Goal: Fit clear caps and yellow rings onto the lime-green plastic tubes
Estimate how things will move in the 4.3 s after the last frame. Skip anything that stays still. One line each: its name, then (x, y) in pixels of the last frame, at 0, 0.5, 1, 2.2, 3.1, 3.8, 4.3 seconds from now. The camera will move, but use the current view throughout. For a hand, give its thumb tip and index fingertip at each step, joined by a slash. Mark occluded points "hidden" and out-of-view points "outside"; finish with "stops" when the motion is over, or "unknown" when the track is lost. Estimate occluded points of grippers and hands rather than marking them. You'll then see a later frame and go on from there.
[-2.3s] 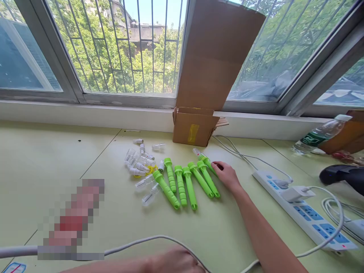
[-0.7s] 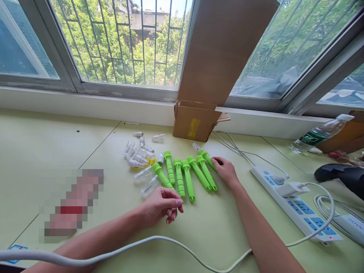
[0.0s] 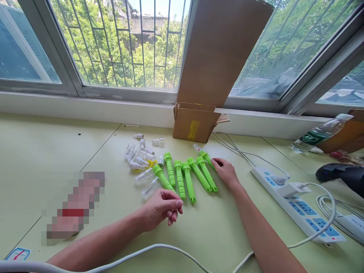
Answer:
left hand: (183, 203)/(180, 208) (184, 203)/(179, 207) (183, 199)/(180, 203) (183, 202)/(182, 205) (184, 205)/(182, 208) (186, 210)/(183, 212) (185, 207)/(182, 210)

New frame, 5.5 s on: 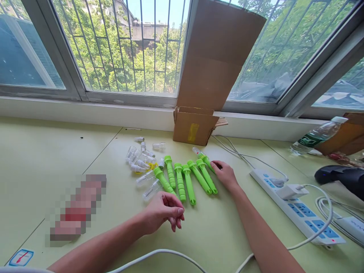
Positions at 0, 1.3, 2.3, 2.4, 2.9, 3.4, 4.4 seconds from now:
left hand: (185, 212)/(181, 213) (187, 206)/(181, 210) (163, 178)/(159, 170) (163, 177)/(159, 169) (162, 173)/(159, 168) (155, 173)/(159, 168) (155, 173)/(159, 170)
right hand: (211, 164)/(210, 164) (209, 162)/(210, 161) (205, 165)/(207, 164) (205, 164)/(207, 164) (204, 165)/(207, 168) stops

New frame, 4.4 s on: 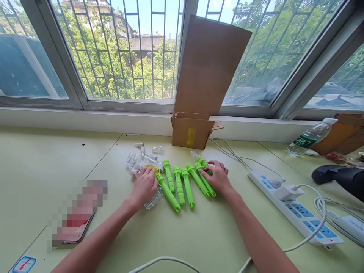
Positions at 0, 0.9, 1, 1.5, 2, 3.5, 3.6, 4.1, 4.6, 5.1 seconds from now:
lime-green plastic tube: (205, 180) (206, 180) (206, 179) (208, 174) (206, 171) (185, 174) stops
yellow plastic ring: (154, 170) (165, 183) (169, 189) (174, 200) (172, 195) (172, 173) stops
left hand: (154, 177)/(158, 174) (169, 188)/(164, 193) (173, 194)/(166, 199) (180, 207)/(170, 211) (178, 204)/(170, 206) (176, 180)/(174, 171) stops
right hand: (200, 170)/(204, 173) (200, 173)/(204, 176) (201, 173)/(204, 175) (206, 166)/(206, 169) (205, 164)/(206, 167) (189, 178)/(183, 170) stops

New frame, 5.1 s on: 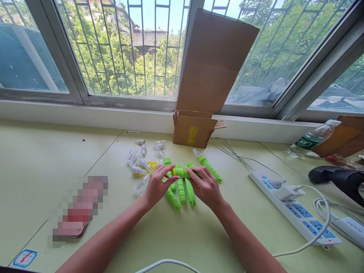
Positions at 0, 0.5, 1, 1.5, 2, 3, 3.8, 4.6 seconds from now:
left hand: (179, 178)/(176, 168) (178, 177)/(177, 162) (177, 177)/(175, 160) (177, 175)/(176, 162) (176, 174)/(177, 161) (175, 175)/(176, 162) (174, 176)/(177, 162) (174, 174)/(174, 166)
right hand: (191, 178)/(184, 169) (188, 179)/(183, 169) (187, 180)/(183, 170) (186, 181)/(182, 170) (183, 182)/(180, 171) (183, 182)/(180, 170) (182, 181)/(180, 175) (181, 180)/(179, 181)

